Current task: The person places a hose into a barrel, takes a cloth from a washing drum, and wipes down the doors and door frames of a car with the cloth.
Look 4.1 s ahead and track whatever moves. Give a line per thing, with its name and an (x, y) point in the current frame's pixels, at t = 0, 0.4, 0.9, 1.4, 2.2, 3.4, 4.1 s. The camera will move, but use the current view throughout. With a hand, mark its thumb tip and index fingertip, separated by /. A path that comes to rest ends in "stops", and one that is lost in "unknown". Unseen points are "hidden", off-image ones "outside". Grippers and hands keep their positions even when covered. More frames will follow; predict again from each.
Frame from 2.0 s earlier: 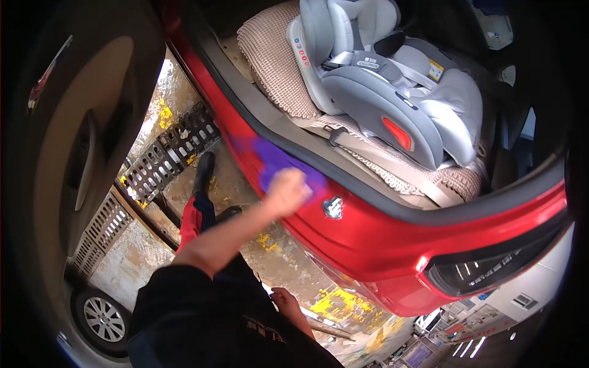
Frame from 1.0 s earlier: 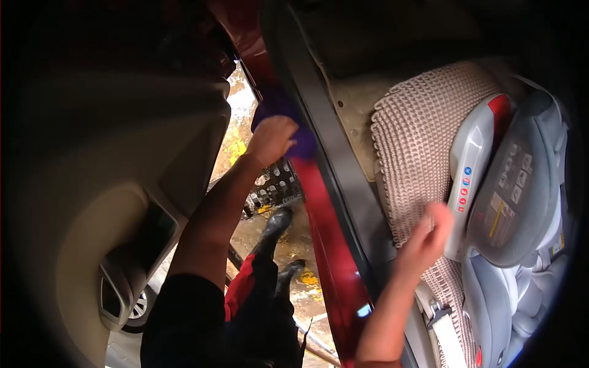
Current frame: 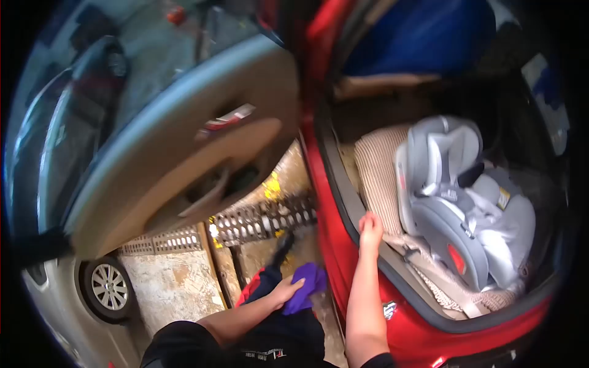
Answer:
purple cloth: (306, 285) (72, 318) hidden hidden (84, 239) (225, 187) (136, 276)
left hand: (305, 280)/(308, 280) (78, 334)/(70, 317) unknown
right hand: (367, 217)/(365, 215) (292, 291)/(296, 292) (286, 268)/(289, 270) (330, 244)/(330, 244) (261, 241)/(265, 235) (263, 201)/(270, 198) (166, 267)/(161, 257)

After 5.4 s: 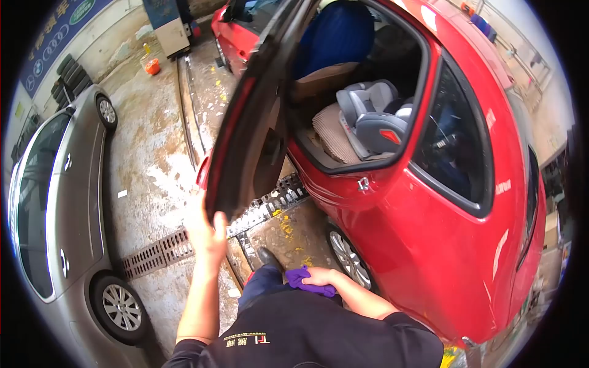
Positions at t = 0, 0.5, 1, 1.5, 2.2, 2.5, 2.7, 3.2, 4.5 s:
purple cloth: (308, 282) (292, 262) (208, 170) (227, 107) (219, 118) (198, 136) (199, 151) (220, 134) (214, 54)
red rear car door: (253, 133) (326, 98) stops
red front car door with mirror: (247, 37) (247, 37) (247, 37) (247, 37) (252, 35) (255, 36) (253, 38) (192, 50) (200, 32)
left hand: (219, 215)/(202, 192) (263, 233)/(262, 225) (205, 171)/(211, 174) (218, 105)/(214, 107) (242, 65)/(244, 59) (239, 64)/(241, 61) (231, 67)/(235, 65) (168, 75)/(175, 77) (176, 69)/(178, 70)
right hand: (303, 283)/(299, 279) (286, 257)/(285, 253) (208, 171)/(217, 160) (235, 102)/(234, 105) (220, 107)/(227, 120) (195, 132)/(203, 135) (199, 142)/(206, 148) (216, 128)/(223, 132) (214, 53)/(217, 53)

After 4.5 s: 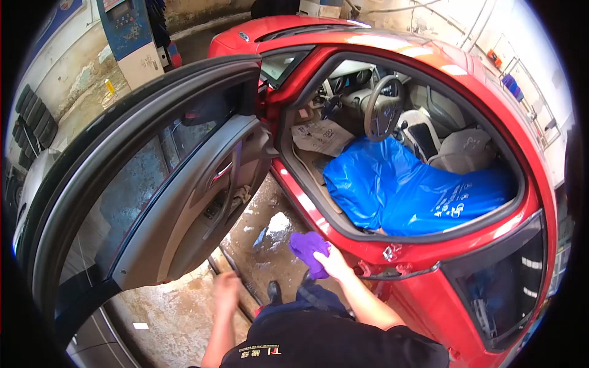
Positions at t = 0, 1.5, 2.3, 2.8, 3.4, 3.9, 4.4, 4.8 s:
purple cloth: (310, 251) (296, 80) (524, 184) (508, 212) (387, 259) (388, 252) (368, 249) (326, 224)
left hand: (222, 279)/(220, 271) (306, 81)/(294, 77) (529, 197)/(530, 183) (509, 230)/(515, 217) (390, 262)/(388, 255) (390, 258)/(390, 250) (375, 257)/(373, 248) (330, 233)/(332, 226)
right hand: (314, 254)/(315, 245) (355, 222)/(353, 227) (359, 303)/(355, 303) (356, 316)/(352, 316) (349, 337)/(347, 337) (337, 344)/(332, 346) (335, 334)/(330, 336) (329, 305)/(326, 307)

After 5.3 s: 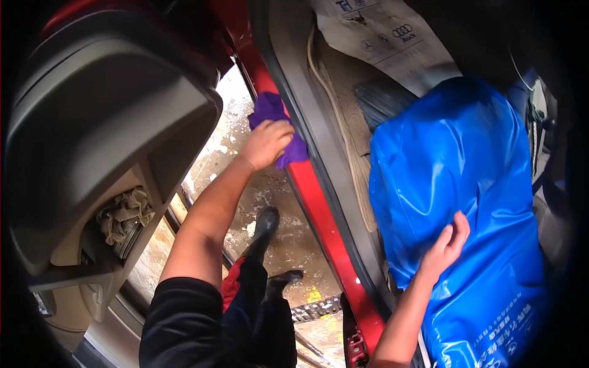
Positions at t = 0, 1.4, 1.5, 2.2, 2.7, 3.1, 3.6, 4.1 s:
purple cloth: (277, 127) (243, 53) outside (340, 248) (315, 188) (280, 296) hidden hidden
left hand: (283, 150)/(291, 138) (254, 63)/(237, 55) (254, 4)/outside (355, 241)/(335, 238) (331, 187)/(308, 178) (289, 299)/(296, 268) (152, 351)/(148, 317) (204, 345)/(207, 341)
right hand: (446, 230)/(450, 218) (440, 214)/(447, 201) (440, 212)/(447, 200) (437, 214)/(446, 200) (438, 209)/(447, 197) (362, 275)/(381, 242) unknown

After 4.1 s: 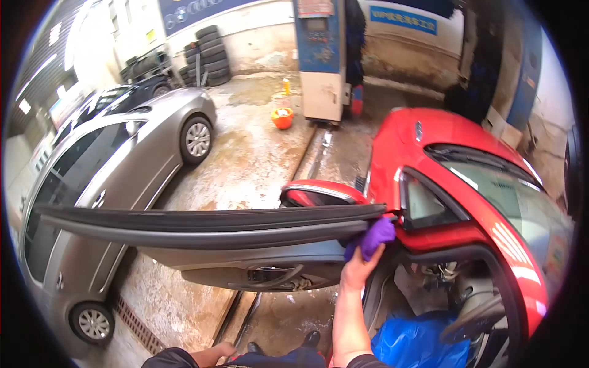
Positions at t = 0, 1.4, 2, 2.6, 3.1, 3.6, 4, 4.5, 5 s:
purple cloth: (372, 237) (82, 224) (119, 289) (147, 248) (165, 245) (219, 273) (194, 264) (159, 247) (168, 261)
left hand: (238, 350)/(234, 351) (175, 332)/(178, 331) (119, 290)/(121, 287) (148, 248)/(148, 244) (165, 245)/(165, 242) (216, 273)/(220, 275) (193, 261)/(195, 260) (163, 255)/(162, 249) (168, 261)/(170, 258)
right hand: (357, 247)/(379, 240) (92, 240)/(95, 236) (120, 283)/(122, 282) (239, 331)/(246, 331) (252, 320)/(260, 323) (259, 317)/(265, 321) (256, 321)/(261, 324) (254, 318)/(259, 321) (242, 319)/(246, 321)

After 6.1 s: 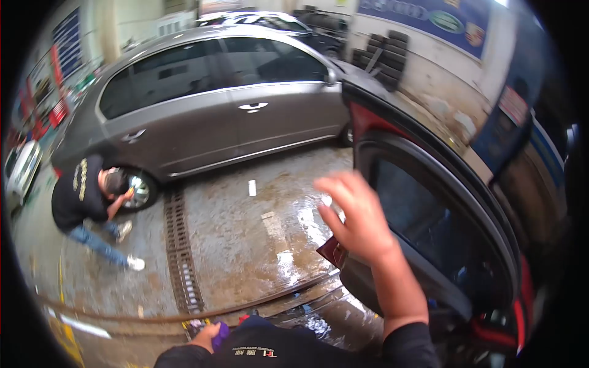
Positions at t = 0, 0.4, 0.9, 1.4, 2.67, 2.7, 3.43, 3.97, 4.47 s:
purple cloth: (219, 335) (196, 303) (203, 311) (221, 354) (87, 351) (86, 351) outside outside outside
red front car door with mirror: (414, 258) (417, 288) outside hidden hidden hidden hidden hidden hidden
left hand: (223, 322)/(218, 326) (222, 273)/(216, 270) (217, 313)/(214, 305) (223, 358)/(227, 348) (88, 357)/(90, 355) (87, 355)/(89, 354) outside outside outside
right hand: (326, 204)/(323, 186) (342, 97)/(355, 89) outside unknown

